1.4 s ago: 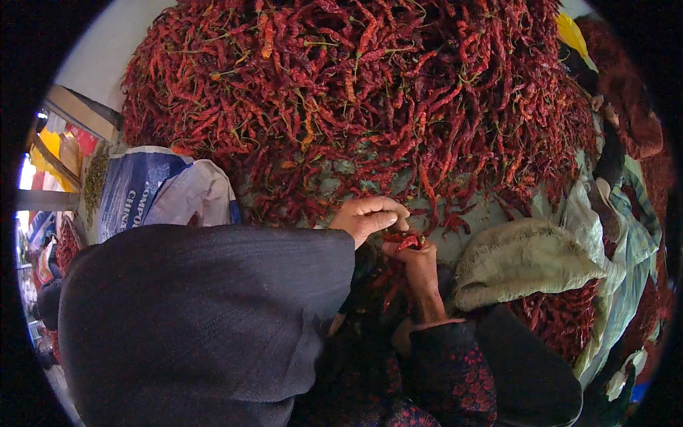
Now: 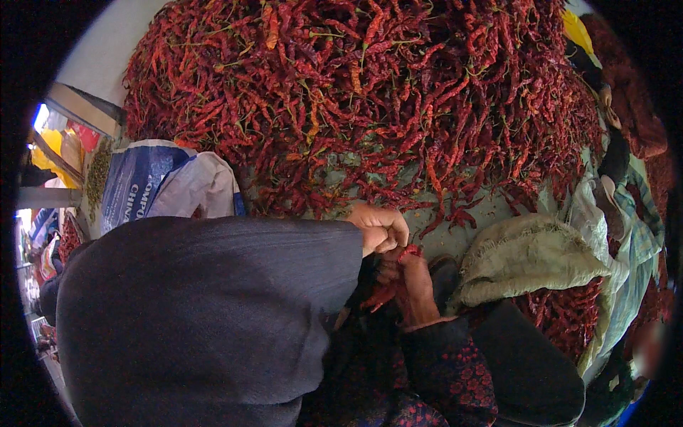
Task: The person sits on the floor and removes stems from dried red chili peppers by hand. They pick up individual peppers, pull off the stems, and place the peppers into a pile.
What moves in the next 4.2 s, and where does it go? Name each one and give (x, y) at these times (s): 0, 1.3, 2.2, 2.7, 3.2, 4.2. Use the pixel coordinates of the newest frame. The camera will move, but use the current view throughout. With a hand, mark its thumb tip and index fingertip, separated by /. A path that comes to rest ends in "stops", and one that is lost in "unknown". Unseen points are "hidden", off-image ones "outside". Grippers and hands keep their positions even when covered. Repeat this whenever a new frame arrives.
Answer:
bunch of dried red chili peppers: (397, 269) (416, 266) (425, 253) (418, 255) (426, 248) (410, 257)
long dried red chili pepper: hidden hidden (401, 199) (410, 204) (425, 231) hidden
left hand: (378, 231)/(390, 235) (398, 195)/(403, 187) (397, 196)/(400, 188) (399, 198)/(402, 187) (409, 250)/(417, 243) (403, 202)/(410, 199)
right hand: (399, 249)/(393, 250) (411, 242)/(408, 243) (426, 222)/(423, 215) (419, 221)/(409, 217) (421, 224)/(420, 219) (401, 232)/(400, 231)

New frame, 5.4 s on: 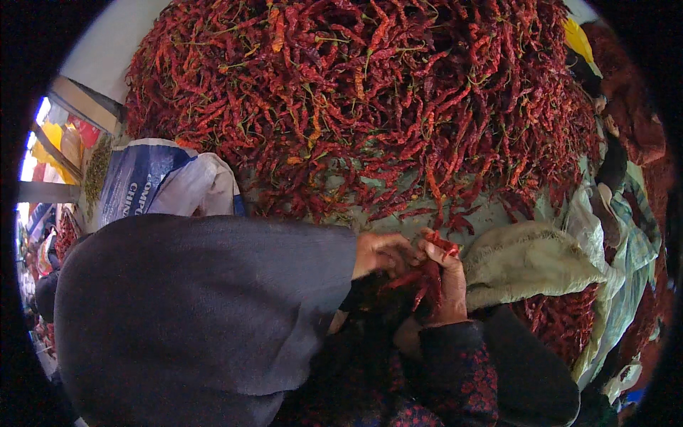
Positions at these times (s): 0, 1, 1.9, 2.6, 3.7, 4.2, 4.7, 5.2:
bunch of dried red chili peppers: (428, 269) (417, 266) (416, 252) (404, 256) (434, 256) (413, 260) stops
left hand: (397, 268)/(412, 256) (375, 191)/(373, 182) (400, 220)/(402, 209) (389, 209)/(397, 208) (383, 273)/(397, 267) (368, 201)/(356, 180) (350, 187)/(351, 177) (383, 201)/(381, 183)
right hand: (431, 244)/(427, 236) (416, 236)/(414, 240) (411, 230)/(417, 223) (389, 242)/(391, 231) (437, 232)/(433, 214) (411, 240)/(412, 227) (409, 242)/(407, 231) (412, 240)/(407, 234)

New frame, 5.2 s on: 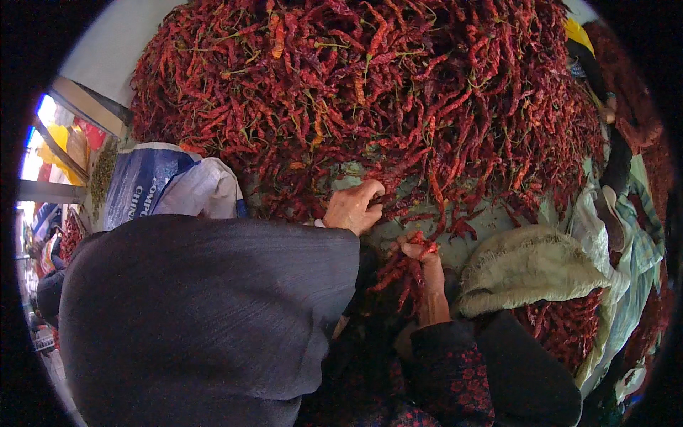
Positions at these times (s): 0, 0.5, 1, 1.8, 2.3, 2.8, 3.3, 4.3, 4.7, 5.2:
bunch of dried red chili peppers: (409, 268) (404, 260) (405, 253) (410, 254) (413, 252) (403, 255) stops
dried red chili pepper: hidden hidden hidden hidden (403, 218) (385, 224) (389, 220) (405, 224) (409, 239) (407, 251)
left hand: (380, 206)/(378, 188) (386, 210)/(386, 193) (388, 230)/(391, 214) (380, 222)/(385, 210) (385, 229)/(391, 214) (386, 206)/(389, 198) (376, 202)/(378, 195) (386, 211)/(391, 206) (385, 222)/(384, 214) (377, 225)/(376, 220)
right hand: (409, 245)/(404, 239) (401, 240)/(403, 233) (407, 223)/(414, 218) (413, 230)/(404, 218) (418, 226)/(410, 217) (397, 231)/(396, 220) (410, 226)/(401, 219) (394, 237)/(399, 216) (384, 247)/(389, 217) (385, 256)/(385, 235)

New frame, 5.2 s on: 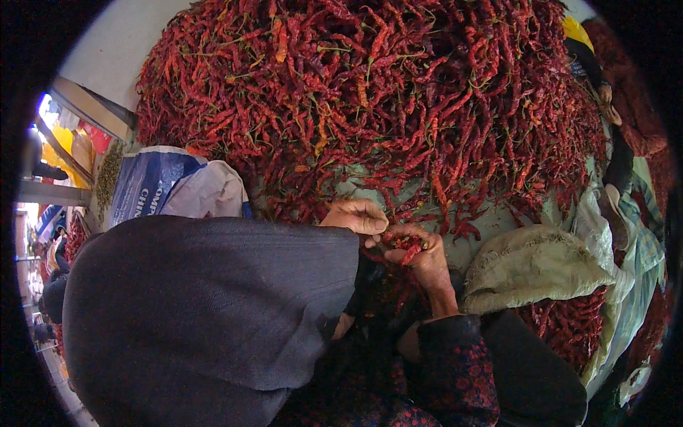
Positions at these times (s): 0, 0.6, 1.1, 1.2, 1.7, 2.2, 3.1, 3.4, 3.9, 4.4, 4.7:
bunch of dried red chili peppers: (406, 256) (404, 257) (408, 257) (410, 257) (416, 258) (406, 266) (538, 298) (642, 357) hidden hidden hidden
left hand: (382, 225)/(381, 221) (369, 206)/(374, 204) (381, 232)/(388, 225) (381, 233)/(386, 227) (371, 236)/(372, 227) (372, 247)/(368, 239) (370, 293)/(370, 290) (380, 303)/(390, 302) (383, 297)/(393, 295) (390, 304)/(402, 302) (386, 310)/(405, 306)
right hand: (390, 256)/(389, 235) (386, 246)/(388, 233) (391, 246)/(392, 235) (394, 247)/(394, 235) (397, 251)/(396, 236) (398, 269)/(387, 250) (519, 282)/(529, 261) unknown

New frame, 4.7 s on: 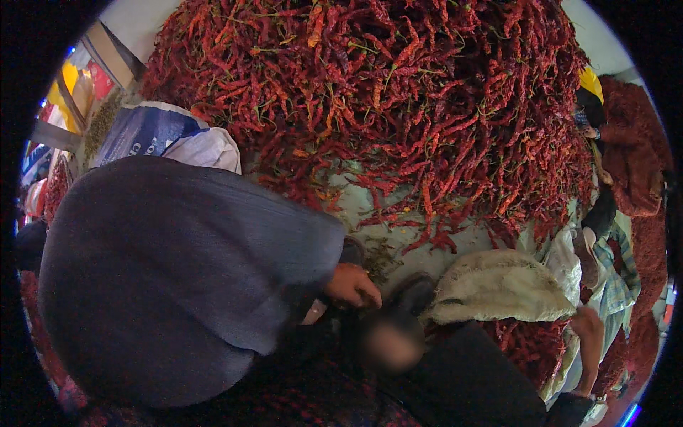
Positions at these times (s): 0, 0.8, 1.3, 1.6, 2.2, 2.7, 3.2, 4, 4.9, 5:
dried red chili pepper: hidden (380, 184) (384, 176) (397, 171) (432, 196) (416, 199) (411, 196) stops
left hand: (357, 306)/(375, 304) (364, 301)/(380, 301) (366, 299)/(381, 297) (366, 299)/(380, 298) (372, 194)/(378, 191) (391, 212)/(386, 203) (382, 206)/(375, 202) (370, 204)/(369, 206) (378, 198)/(374, 194) (375, 204)/(371, 202)
right hand: (577, 324)/(578, 312) (378, 213)/(385, 198) (388, 192)/(386, 183) (395, 179)/(401, 164) (438, 195)/(437, 195) (415, 197)/(411, 192) (396, 202)/(397, 193) (384, 195)/(389, 193) (392, 199)/(397, 197) (387, 199)/(391, 195)

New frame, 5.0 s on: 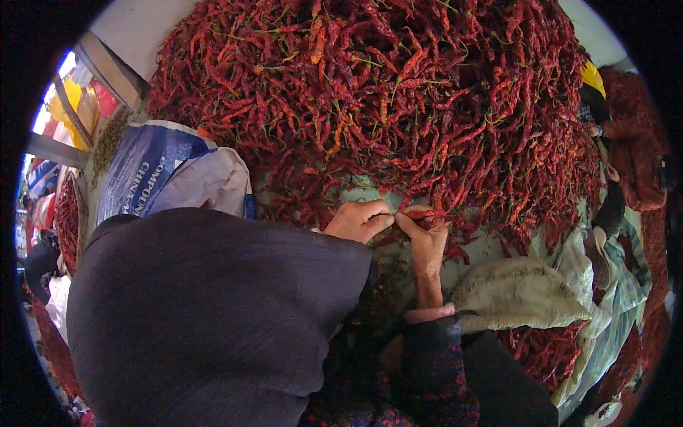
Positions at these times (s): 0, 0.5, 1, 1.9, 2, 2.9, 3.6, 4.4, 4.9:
dried red chili pepper: (420, 215) (413, 222) (422, 232) hidden hidden hidden hidden hidden hidden
dried red chili pepper: hidden hidden hidden hidden hidden hidden (390, 215) (400, 234) (407, 229)
left hand: (390, 221)/(385, 219) (381, 236)/(379, 231) (389, 240)/(395, 245) (387, 252)/(394, 241) (384, 251)/(394, 238) (392, 213)/(393, 210) (376, 213)/(372, 216) (385, 227)/(385, 226) (392, 221)/(389, 222)
right hand: (401, 215)/(405, 212) (395, 225)/(400, 218) (410, 228)/(409, 228) (473, 226)/(468, 222) (467, 231)/(462, 227) (426, 239)/(422, 238) (425, 238)/(416, 234) (413, 227)/(410, 222) (391, 233)/(390, 223)

